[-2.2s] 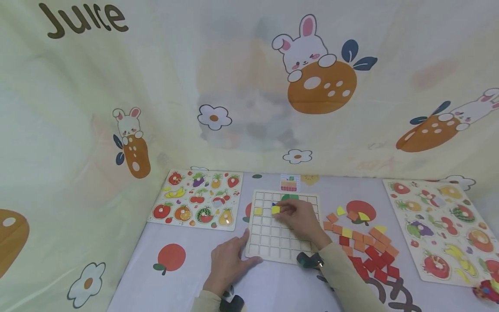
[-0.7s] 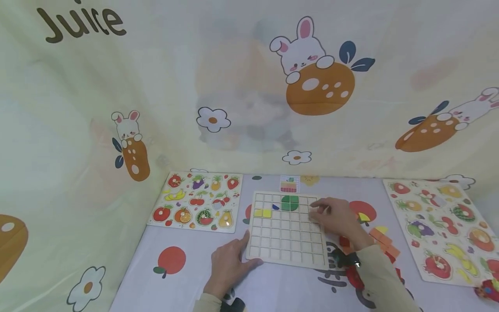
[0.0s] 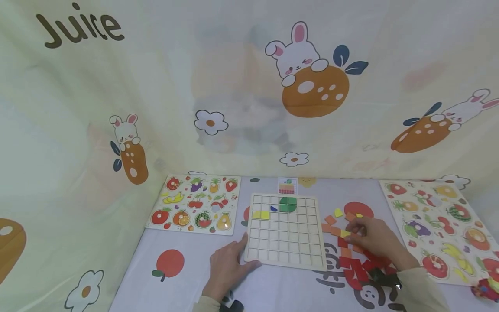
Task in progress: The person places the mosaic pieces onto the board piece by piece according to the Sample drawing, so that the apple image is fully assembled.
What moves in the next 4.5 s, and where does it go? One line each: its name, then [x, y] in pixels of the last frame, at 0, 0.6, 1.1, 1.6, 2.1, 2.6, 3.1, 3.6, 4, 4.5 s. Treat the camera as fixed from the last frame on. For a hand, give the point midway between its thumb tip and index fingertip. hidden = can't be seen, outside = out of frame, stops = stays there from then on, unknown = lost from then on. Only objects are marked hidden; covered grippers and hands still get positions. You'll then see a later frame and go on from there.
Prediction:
yellow mosaic tile: [345, 234] [340, 214] [311, 207] [280, 213] [316, 215] [337, 225] stops
right hand: [350, 234] [345, 214] [318, 205] [287, 211] [321, 213] [341, 216] [343, 212] [339, 209] [337, 211] [339, 214]

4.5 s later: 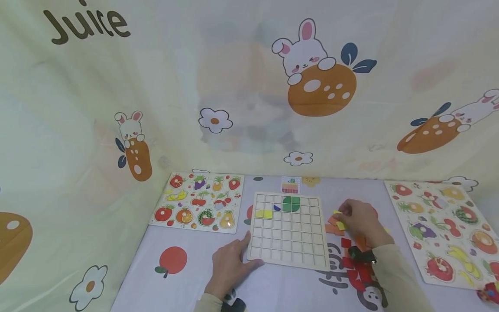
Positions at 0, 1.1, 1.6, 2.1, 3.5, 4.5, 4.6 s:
yellow mosaic tile: [338, 213] [331, 202] [314, 199] [284, 211] [277, 215] stops
right hand: [343, 214] [335, 200] [319, 196] [291, 209] [295, 211] [369, 218] [368, 217]

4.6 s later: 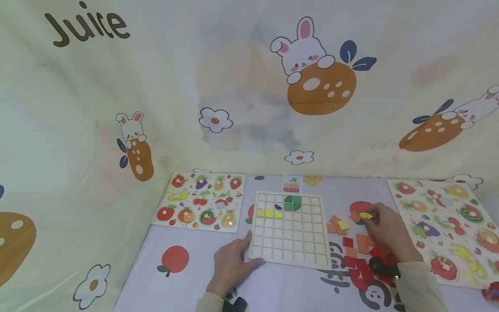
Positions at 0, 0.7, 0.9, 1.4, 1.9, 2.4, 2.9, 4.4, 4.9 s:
yellow mosaic tile: [343, 224] [343, 224] [343, 224] [343, 224] [343, 224] [343, 224] [343, 224] [336, 213] [310, 207]
yellow mosaic tile: [366, 216] [353, 199] [335, 198] [306, 204] [291, 212] [289, 214] stops
right hand: [370, 216] [356, 196] [342, 194] [314, 201] [298, 210] [296, 212] [296, 213] [338, 208] [317, 204]

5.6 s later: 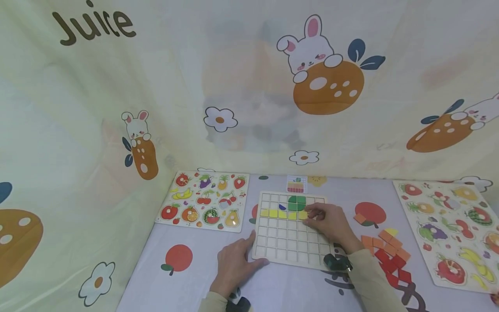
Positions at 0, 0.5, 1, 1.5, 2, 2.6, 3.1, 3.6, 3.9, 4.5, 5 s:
yellow mosaic tile: [392, 231] [392, 231] [392, 231] [392, 231] [391, 230] [387, 222] [363, 212] [345, 210] [334, 209] [317, 212] [312, 216]
right hand: [311, 214] [311, 214] [316, 210] [380, 216] [389, 228] [389, 217] [366, 208] [348, 206] [337, 204] [320, 210] [316, 214]

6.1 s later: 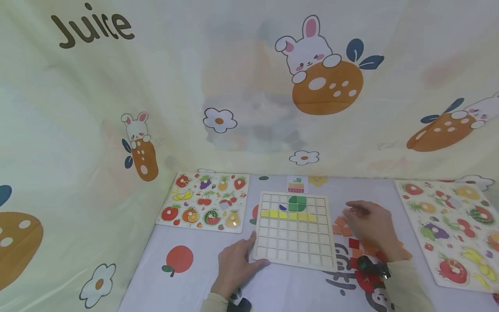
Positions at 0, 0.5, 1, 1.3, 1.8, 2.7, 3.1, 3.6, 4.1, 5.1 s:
orange square tile: [361, 219] [360, 219] [357, 215] [337, 219] [316, 228] stops
orange square tile: [341, 222] [341, 222] [341, 222] [341, 222] [341, 222] [341, 222] [341, 222] [341, 221] [344, 221] [318, 231]
right hand: [349, 207] [364, 217] [358, 211] [340, 214] [320, 224] [320, 223] [346, 216] [344, 217] [346, 215] [323, 227]

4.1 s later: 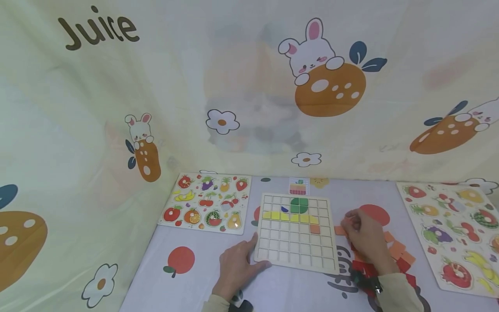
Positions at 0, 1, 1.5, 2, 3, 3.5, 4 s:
orange square tile: [346, 223] [320, 233] [316, 237] stops
right hand: [349, 217] [324, 229] [322, 232] [321, 234] [362, 231] [346, 230] [344, 222]

